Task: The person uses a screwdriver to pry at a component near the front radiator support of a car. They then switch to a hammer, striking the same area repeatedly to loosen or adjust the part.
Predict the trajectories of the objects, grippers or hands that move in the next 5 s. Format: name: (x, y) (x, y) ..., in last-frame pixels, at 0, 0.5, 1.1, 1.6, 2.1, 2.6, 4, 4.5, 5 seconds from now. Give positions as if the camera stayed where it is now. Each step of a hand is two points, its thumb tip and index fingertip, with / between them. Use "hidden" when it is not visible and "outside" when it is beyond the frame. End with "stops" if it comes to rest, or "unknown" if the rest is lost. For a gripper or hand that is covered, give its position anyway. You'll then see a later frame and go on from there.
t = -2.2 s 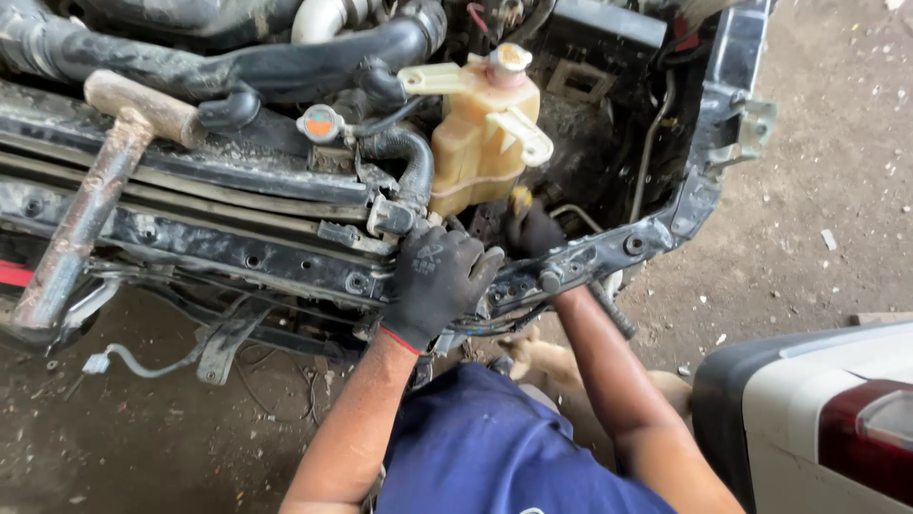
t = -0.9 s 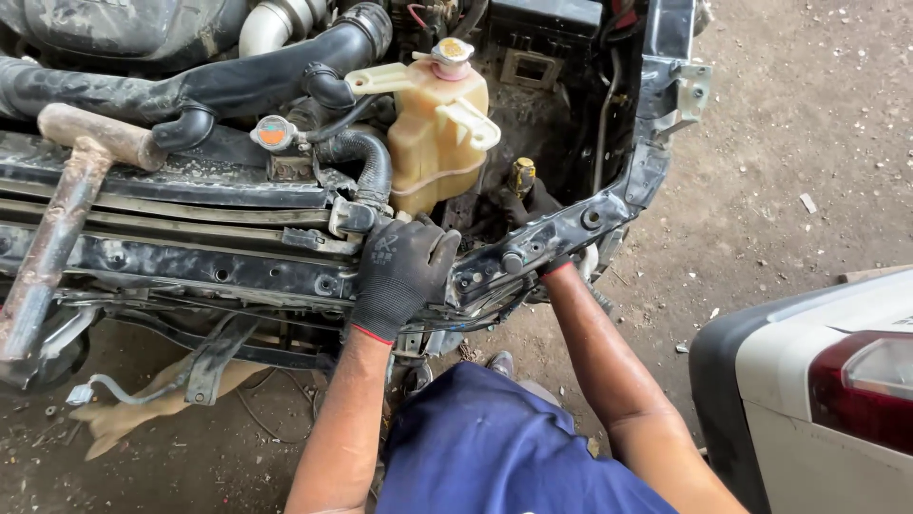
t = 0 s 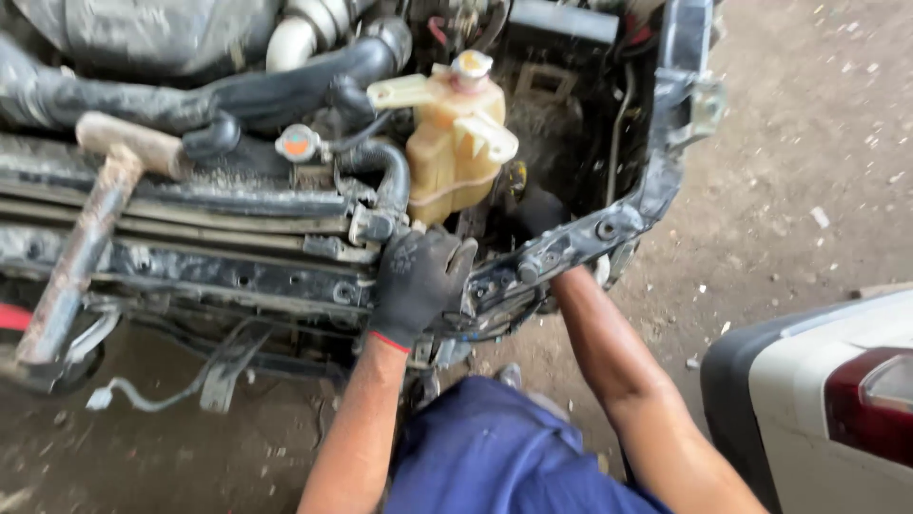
yellow-handled screwdriver: (515, 178) (575, 322) (541, 400) (532, 363) (526, 361) (540, 381) (506, 224) (530, 218) (525, 186)
left hand: (473, 244)/(455, 258) (484, 252)/(463, 261) (497, 279)/(483, 268) (495, 279)/(483, 269) (498, 275)/(479, 276) (493, 275)/(478, 272) (483, 269)/(468, 263) (487, 267)/(468, 269) (484, 257)/(473, 258)
right hand: (504, 208)/(520, 206) (547, 324)/(551, 321) (508, 388)/(534, 356) (507, 352)/(522, 323) (514, 341)/(506, 339) (497, 360)/(523, 316) (513, 234)/(519, 223) (513, 224)/(513, 211) (511, 193)/(513, 191)

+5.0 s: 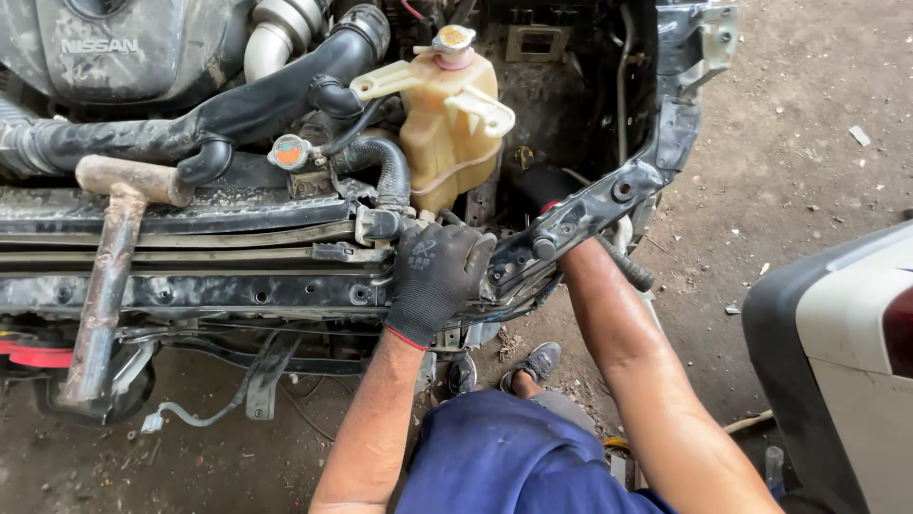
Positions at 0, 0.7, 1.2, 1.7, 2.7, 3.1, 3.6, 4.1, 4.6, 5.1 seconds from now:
yellow-handled screwdriver: (522, 160) (538, 167) (555, 102) (517, 166) stops
ball-peen hammer with taped wooden handle: (602, 246) (602, 246) (602, 246) (548, 218) (576, 288) (563, 202) (518, 179) (549, 209) (523, 252) (517, 232)
left hand: (491, 239)/(480, 242) (492, 254)/(480, 252) (462, 215)/(463, 209) (447, 211)/(449, 196) (510, 302)/(430, 242) (525, 312)/(448, 254) (524, 301)/(447, 256) (525, 302)/(446, 254) (431, 167)/(432, 126) (478, 113)/(483, 100)
right hand: (511, 170)/(513, 168) (545, 125)/(546, 129) (521, 168)/(527, 166) (550, 219)/(559, 210) (620, 268)/(609, 251) (620, 180)/(603, 116) (572, 183)/(556, 141) (589, 245)/(565, 193) (577, 259)/(565, 201) (575, 241)/(566, 176)

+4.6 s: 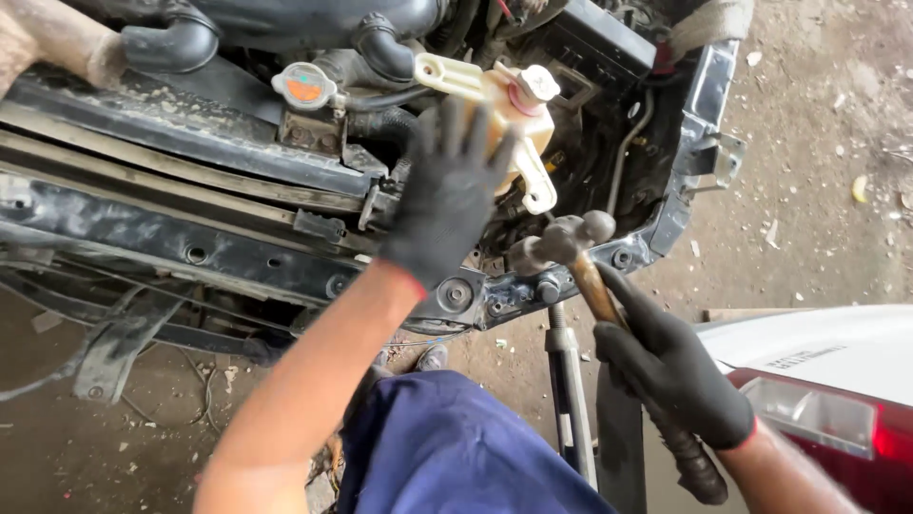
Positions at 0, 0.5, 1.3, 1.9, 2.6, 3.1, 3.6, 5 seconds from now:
ball-peen hammer with taped wooden handle: (628, 340) (617, 306) (627, 255) (600, 308) (682, 343) (678, 332) (725, 328) outside
yellowish plastic coolant reservoir: (502, 128) (499, 113) (497, 118) (502, 113) (505, 119) (511, 113) (508, 118) (468, 133)
left hand: (474, 162)/(501, 121) (531, 125)/(541, 115) (520, 134)/(537, 119) (522, 128)/(543, 120) (527, 131)/(547, 118) (531, 127)/(551, 118) (526, 143)/(551, 118) (582, 305)/(593, 220)
right hand: (595, 328)/(595, 262) (598, 309)/(609, 240) (618, 276)/(622, 203) (583, 317)/(582, 245) (643, 367)/(670, 296) (636, 351)/(663, 275) (663, 350)/(681, 276) (718, 351)/(767, 307)

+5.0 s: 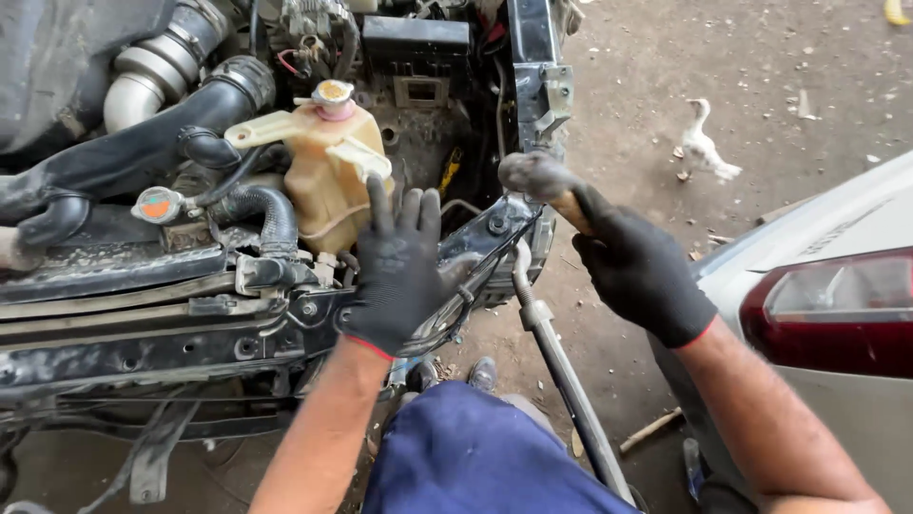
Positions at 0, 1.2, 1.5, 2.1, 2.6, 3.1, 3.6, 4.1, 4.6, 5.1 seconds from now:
ball-peen hammer with taped wooden handle: (613, 254) (651, 273) (601, 331) (497, 446) (493, 462) (493, 446) (451, 423) (458, 422) (453, 416) (430, 437)
left hand: (469, 262)/(427, 190) (495, 273)/(457, 254) (467, 233)/(457, 244) (461, 249)/(457, 259) (353, 376)/(332, 325) (325, 377)/(307, 316) (328, 359)/(315, 311) stops
right hand: (579, 243)/(586, 184) (612, 270)/(620, 217) (584, 302)/(568, 298) (494, 403)/(492, 419) (469, 437)/(472, 449) (459, 436)/(464, 400) (425, 399)/(444, 390) (435, 402)/(455, 394) (425, 395)/(441, 380) (404, 418)/(414, 387)

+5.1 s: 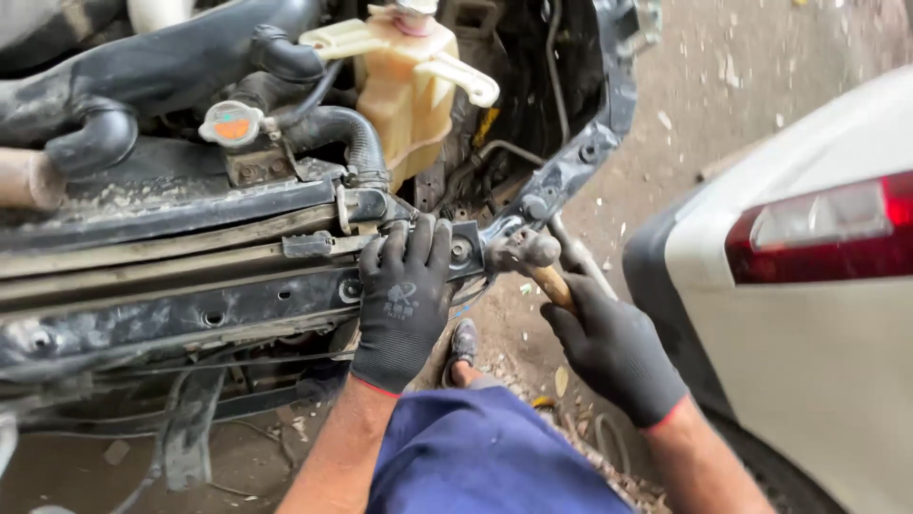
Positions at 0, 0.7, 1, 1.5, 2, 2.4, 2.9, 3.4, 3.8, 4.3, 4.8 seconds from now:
ball-peen hammer with taped wooden handle: (585, 321) (656, 387) (601, 360) (564, 392) (551, 360) (582, 290) (560, 287) (551, 338) (559, 341) (567, 274) (570, 267)
left hand: (447, 279)/(442, 219) (448, 282)/(437, 219) (445, 279)/(438, 216) (455, 282)/(437, 220) (451, 224)/(439, 222) (437, 215)/(428, 221) (432, 193)/(420, 195) (456, 220)/(416, 165) (432, 218)/(423, 197) (423, 217)/(417, 212) (422, 215)/(419, 211)
right hand: (551, 310)/(557, 279) (617, 361)/(640, 297) (564, 340)/(582, 283) (529, 369)/(535, 345) (507, 380)/(517, 371) (552, 301)/(559, 296) (515, 292)/(514, 281) (501, 350)/(509, 330) (506, 362)/(527, 344) (512, 324)/(527, 313) (514, 354)/(522, 338)

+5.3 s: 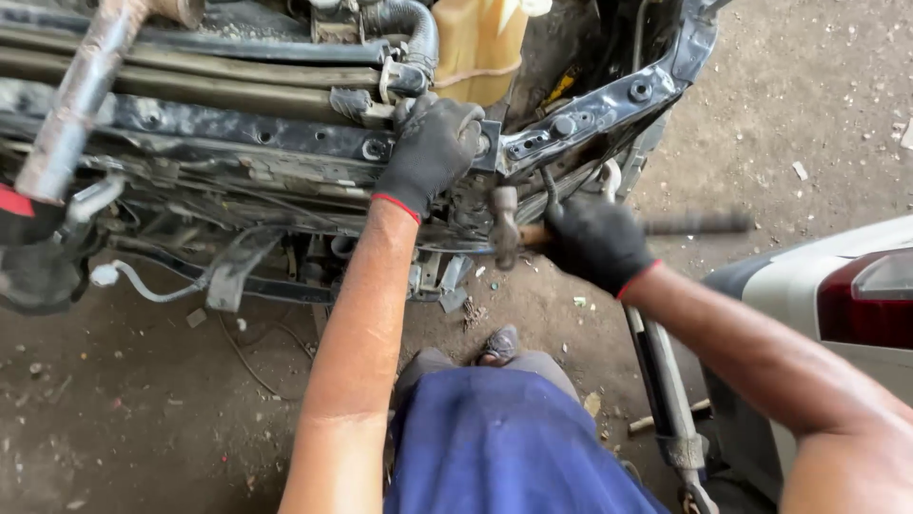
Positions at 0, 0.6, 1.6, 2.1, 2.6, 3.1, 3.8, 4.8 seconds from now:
ball-peen hammer with taped wooden handle: (611, 230) (565, 305) (522, 305) (505, 304) (494, 309) (547, 316) (525, 304) (553, 325)
left hand: (477, 126)/(483, 118) (489, 143)/(483, 127) (516, 156)/(505, 124) (515, 157)/(503, 125) (512, 154)/(502, 121) (511, 160)/(495, 128) (510, 158)/(500, 126) (520, 133)/(511, 129)
right hand: (536, 263)/(557, 257) (508, 298)/(521, 289) (573, 265)/(537, 266) (538, 252)/(507, 267) (525, 258)/(505, 270) (586, 286)/(554, 286) (557, 251)/(526, 269) (545, 308)/(536, 322)

